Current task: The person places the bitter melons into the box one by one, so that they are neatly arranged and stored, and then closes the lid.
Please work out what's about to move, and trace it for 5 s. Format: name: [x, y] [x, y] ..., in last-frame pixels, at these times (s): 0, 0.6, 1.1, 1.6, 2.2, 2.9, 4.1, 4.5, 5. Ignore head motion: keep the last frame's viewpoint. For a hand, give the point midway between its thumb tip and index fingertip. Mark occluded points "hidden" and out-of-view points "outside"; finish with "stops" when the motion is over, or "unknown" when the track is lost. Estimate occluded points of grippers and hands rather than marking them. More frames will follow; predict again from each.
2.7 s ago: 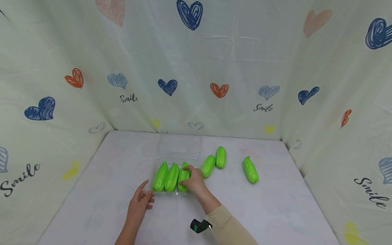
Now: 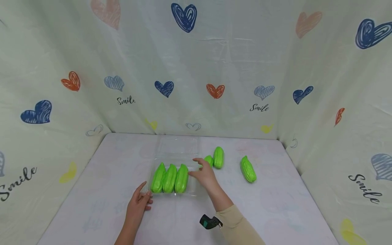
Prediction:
right hand: [189, 167] [202, 167] [205, 167] [204, 167] [203, 168] [203, 168] [208, 168] [204, 170] [201, 168]

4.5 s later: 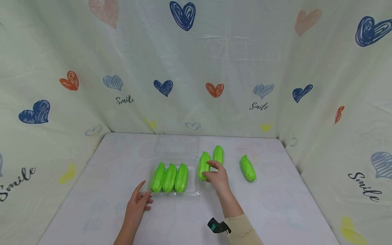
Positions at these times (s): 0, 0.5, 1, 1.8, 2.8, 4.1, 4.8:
green bitter melon: [204, 166] [201, 166] [199, 167] [197, 169] [193, 171] [191, 176] [192, 177]
right hand: [203, 169] [200, 168] [198, 165] [196, 166] [191, 169] [188, 175] [190, 174]

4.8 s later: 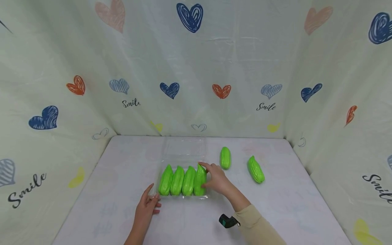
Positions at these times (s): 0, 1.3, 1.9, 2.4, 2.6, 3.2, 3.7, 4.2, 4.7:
right hand: [198, 177] [196, 174] [196, 174] [197, 175] [197, 176] [197, 176] [208, 169] [227, 165] [243, 165]

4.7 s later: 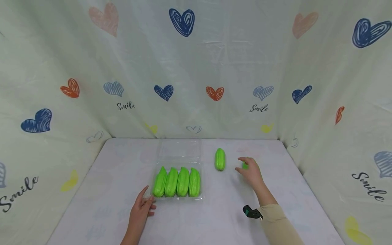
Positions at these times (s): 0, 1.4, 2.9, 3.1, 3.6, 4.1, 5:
green bitter melon: [246, 166] [249, 170] [235, 169] [232, 169] [221, 168] [215, 168] [206, 170]
right hand: [237, 165] [246, 171] [237, 167] [232, 167] [221, 164] [213, 164] [201, 166]

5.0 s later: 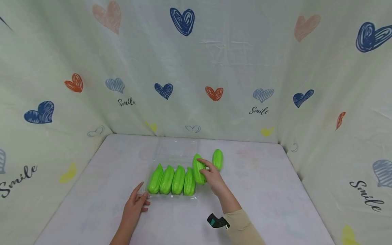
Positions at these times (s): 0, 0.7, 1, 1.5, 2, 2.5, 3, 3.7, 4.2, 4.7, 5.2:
green bitter melon: [199, 169] [191, 168] [188, 168] [187, 170] [185, 175] [184, 177] stops
right hand: [197, 165] [186, 164] [183, 163] [181, 165] [180, 170] [179, 172] [180, 172] [181, 173] [180, 173] [181, 171] [198, 160]

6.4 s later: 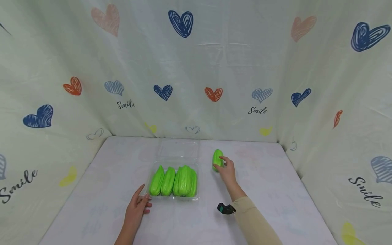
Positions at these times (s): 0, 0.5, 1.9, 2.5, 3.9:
green bitter melon: [217, 161] [217, 160] [214, 159] [206, 157] [184, 165]
right hand: [216, 162] [214, 163] [211, 165] [205, 163] [180, 169]

